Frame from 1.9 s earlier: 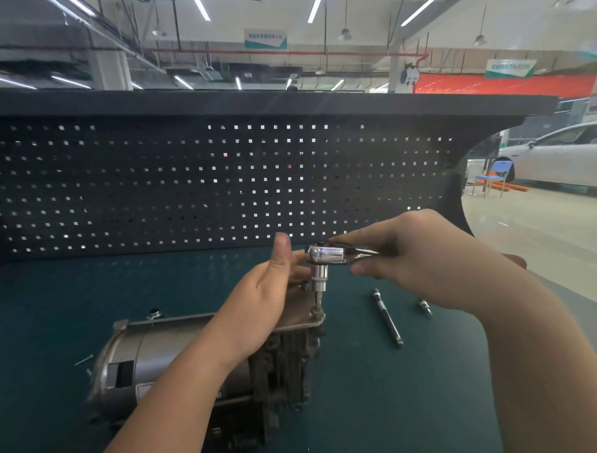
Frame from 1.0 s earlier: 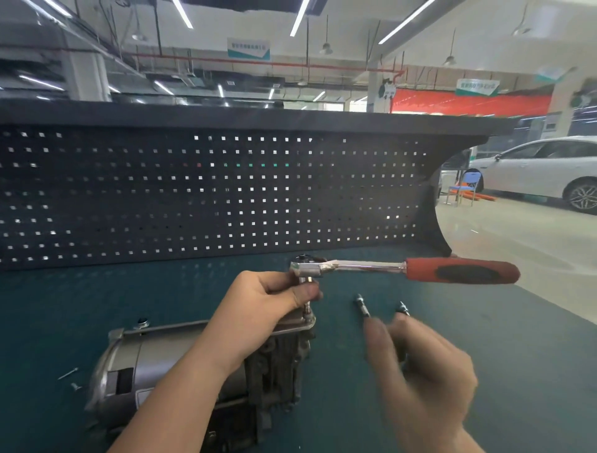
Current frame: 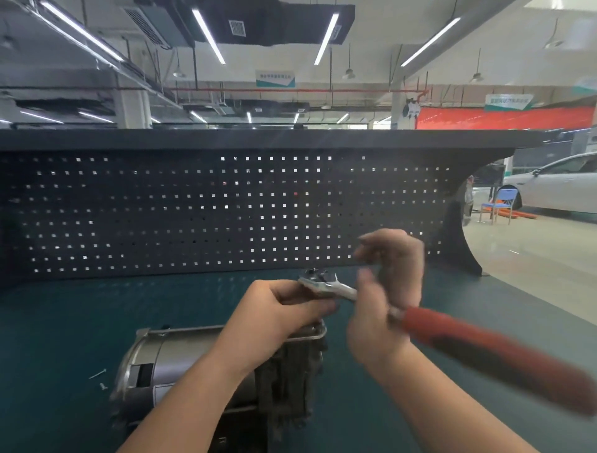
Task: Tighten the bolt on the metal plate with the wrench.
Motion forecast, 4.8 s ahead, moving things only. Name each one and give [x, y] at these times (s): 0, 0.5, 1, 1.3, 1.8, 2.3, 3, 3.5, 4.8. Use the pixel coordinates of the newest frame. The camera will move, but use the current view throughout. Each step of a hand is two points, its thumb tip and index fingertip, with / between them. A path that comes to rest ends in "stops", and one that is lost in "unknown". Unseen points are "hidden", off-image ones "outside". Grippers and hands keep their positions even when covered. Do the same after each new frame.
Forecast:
ratchet wrench with red handle: [403, 318] [422, 309] [410, 277] [331, 369] [307, 364] [293, 369] [433, 298] [417, 340] [428, 286]
left hand: [341, 308]/[344, 300] [346, 307]/[344, 297] [334, 301]/[338, 307] [332, 325]/[333, 326] [315, 301]/[320, 329] [310, 301]/[310, 320] [336, 304]/[343, 317] [341, 309]/[347, 318] [345, 313]/[348, 308]
right hand: [360, 269]/[355, 239] [373, 258]/[368, 239] [372, 253]/[365, 245] [298, 285]/[302, 258] [296, 277]/[299, 251] [280, 287]/[281, 257] [381, 256]/[397, 222] [362, 279]/[381, 244] [370, 263]/[383, 243]

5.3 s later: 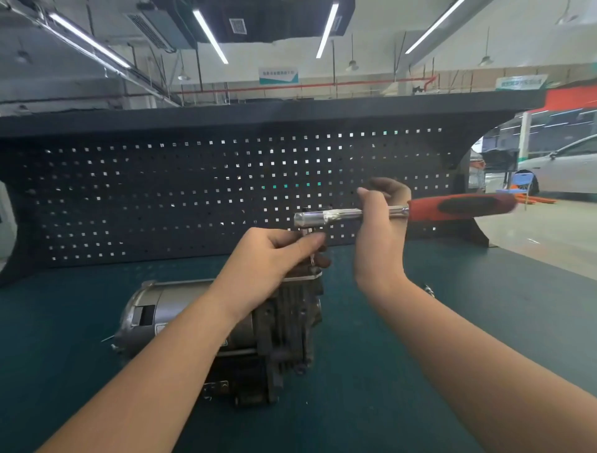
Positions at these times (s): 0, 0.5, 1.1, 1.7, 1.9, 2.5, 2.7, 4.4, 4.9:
ratchet wrench with red handle: [405, 211] [406, 216] [411, 220] [400, 241] [301, 282] [399, 258] [415, 221] hidden [419, 225]
left hand: [329, 240]/[335, 248] [329, 239]/[337, 248] [327, 238]/[334, 251] [330, 248]/[333, 256] [310, 256]/[326, 258] [332, 245]/[335, 261] [332, 240]/[337, 257] unknown
right hand: [367, 186]/[375, 173] [363, 193]/[373, 178] [359, 192]/[368, 170] [347, 197]/[348, 166] [286, 218]/[275, 207] [352, 200]/[357, 181] [361, 189]/[357, 189] unknown

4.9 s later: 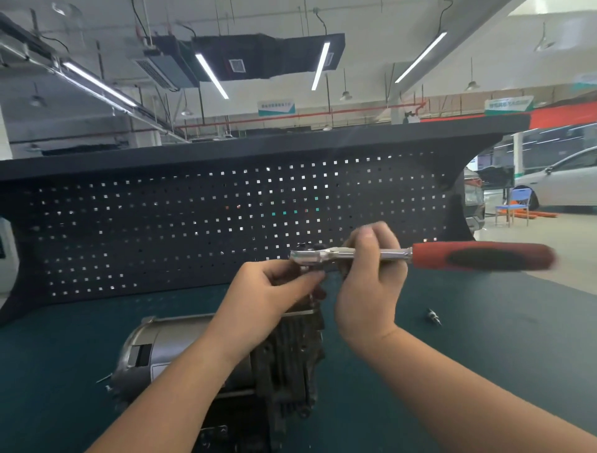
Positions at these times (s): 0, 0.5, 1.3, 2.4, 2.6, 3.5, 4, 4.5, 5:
ratchet wrench with red handle: [411, 254] [349, 307] [284, 329] [313, 324] [427, 278] [271, 316] [223, 341] [309, 276] [186, 338]
left hand: [335, 277]/[336, 274] [322, 283]/[327, 295] [297, 262]/[306, 299] [320, 286]/[317, 316] [330, 278]/[335, 281] [270, 290]/[272, 316] [199, 298]/[213, 299] [228, 291]/[231, 300] [208, 298]/[212, 320]
right hand: [359, 223]/[348, 247] [316, 232]/[320, 279] [259, 273]/[264, 298] [282, 273]/[285, 273] [372, 245]/[370, 247] [228, 265]/[234, 278] unknown

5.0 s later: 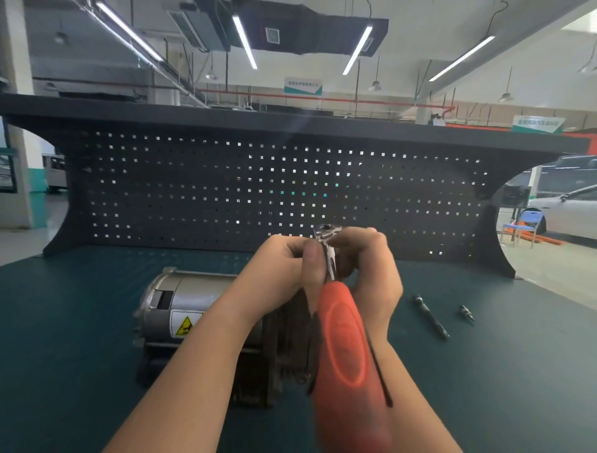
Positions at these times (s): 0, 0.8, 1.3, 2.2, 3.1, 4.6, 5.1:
ratchet wrench with red handle: [333, 285] [433, 249] [439, 243] [409, 250] [400, 253] [385, 243] [396, 235]
left hand: [332, 257]/[337, 276] [350, 260]/[352, 253] [283, 213]/[317, 243] [275, 217]/[314, 235] [278, 212]/[313, 251] [311, 248]/[320, 244] [312, 250]/[320, 250]
right hand: [311, 237]/[330, 241] [403, 223]/[387, 231] [413, 216]/[393, 232] [372, 216]/[372, 244] [353, 214]/[353, 242] [335, 207]/[338, 228] [352, 208]/[349, 232]

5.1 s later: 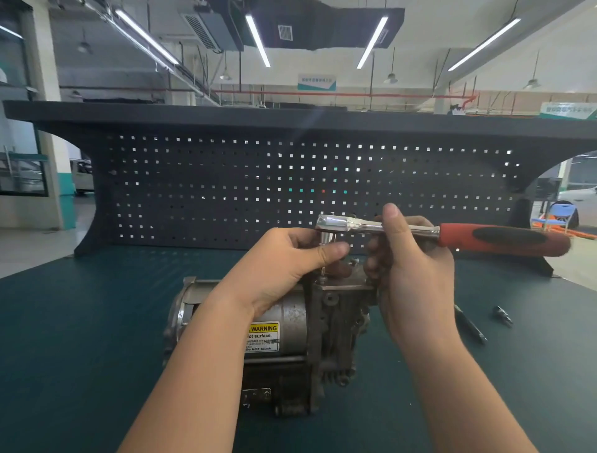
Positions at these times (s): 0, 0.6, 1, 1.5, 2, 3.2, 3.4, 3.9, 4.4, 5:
ratchet wrench with red handle: [438, 234] [433, 235] [412, 250] [429, 242] [428, 234] [412, 282] [431, 252] [413, 268] [303, 270] [307, 282]
left hand: [345, 251]/[353, 250] [336, 252]/[341, 237] [333, 252]/[339, 240] [342, 253]/[338, 243] [335, 255]/[347, 239] [338, 266]/[336, 249] [345, 259]/[336, 246] [344, 259]/[350, 256] [335, 255]/[327, 262] [302, 268]/[308, 297]
right hand: [388, 205]/[384, 231] [379, 202]/[376, 227] [355, 212]/[371, 225] [376, 208]/[385, 228] [382, 216]/[385, 226] [381, 212]/[377, 255] [394, 218]/[388, 225] [362, 210]/[374, 216] [283, 239]/[293, 251] [286, 243]/[303, 229]

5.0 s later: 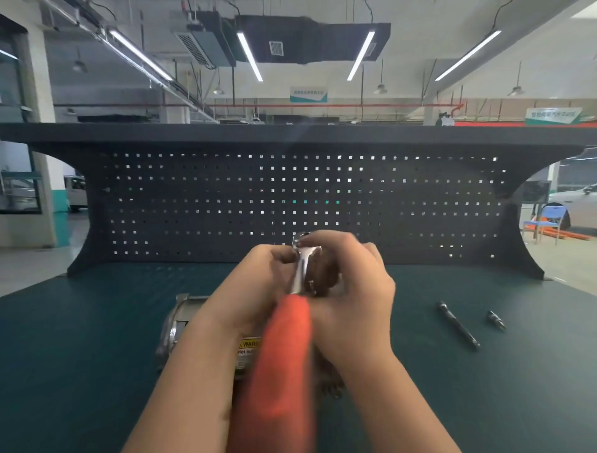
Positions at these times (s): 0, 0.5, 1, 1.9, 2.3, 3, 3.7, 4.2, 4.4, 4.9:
ratchet wrench with red handle: [297, 296] [319, 289] [342, 283] [403, 252] [310, 282] [416, 250] [424, 259] [421, 258] [350, 302] [352, 281]
left hand: [294, 282]/[299, 311] [328, 255]/[324, 291] [335, 259]/[335, 277] [332, 265]/[338, 270] [327, 268]/[321, 276] [333, 263]/[339, 269] [335, 267]/[340, 262] [330, 267]/[337, 265] [334, 273]/[334, 275] [335, 264]/[332, 277]
right hand: [274, 260]/[291, 245] [305, 241]/[309, 277] [321, 228]/[301, 220] [380, 224]/[381, 252] [295, 252]/[297, 260] [365, 219]/[363, 227] [405, 229]/[405, 216] [393, 227]/[395, 222] [325, 243]/[316, 214] [325, 229]/[323, 221]

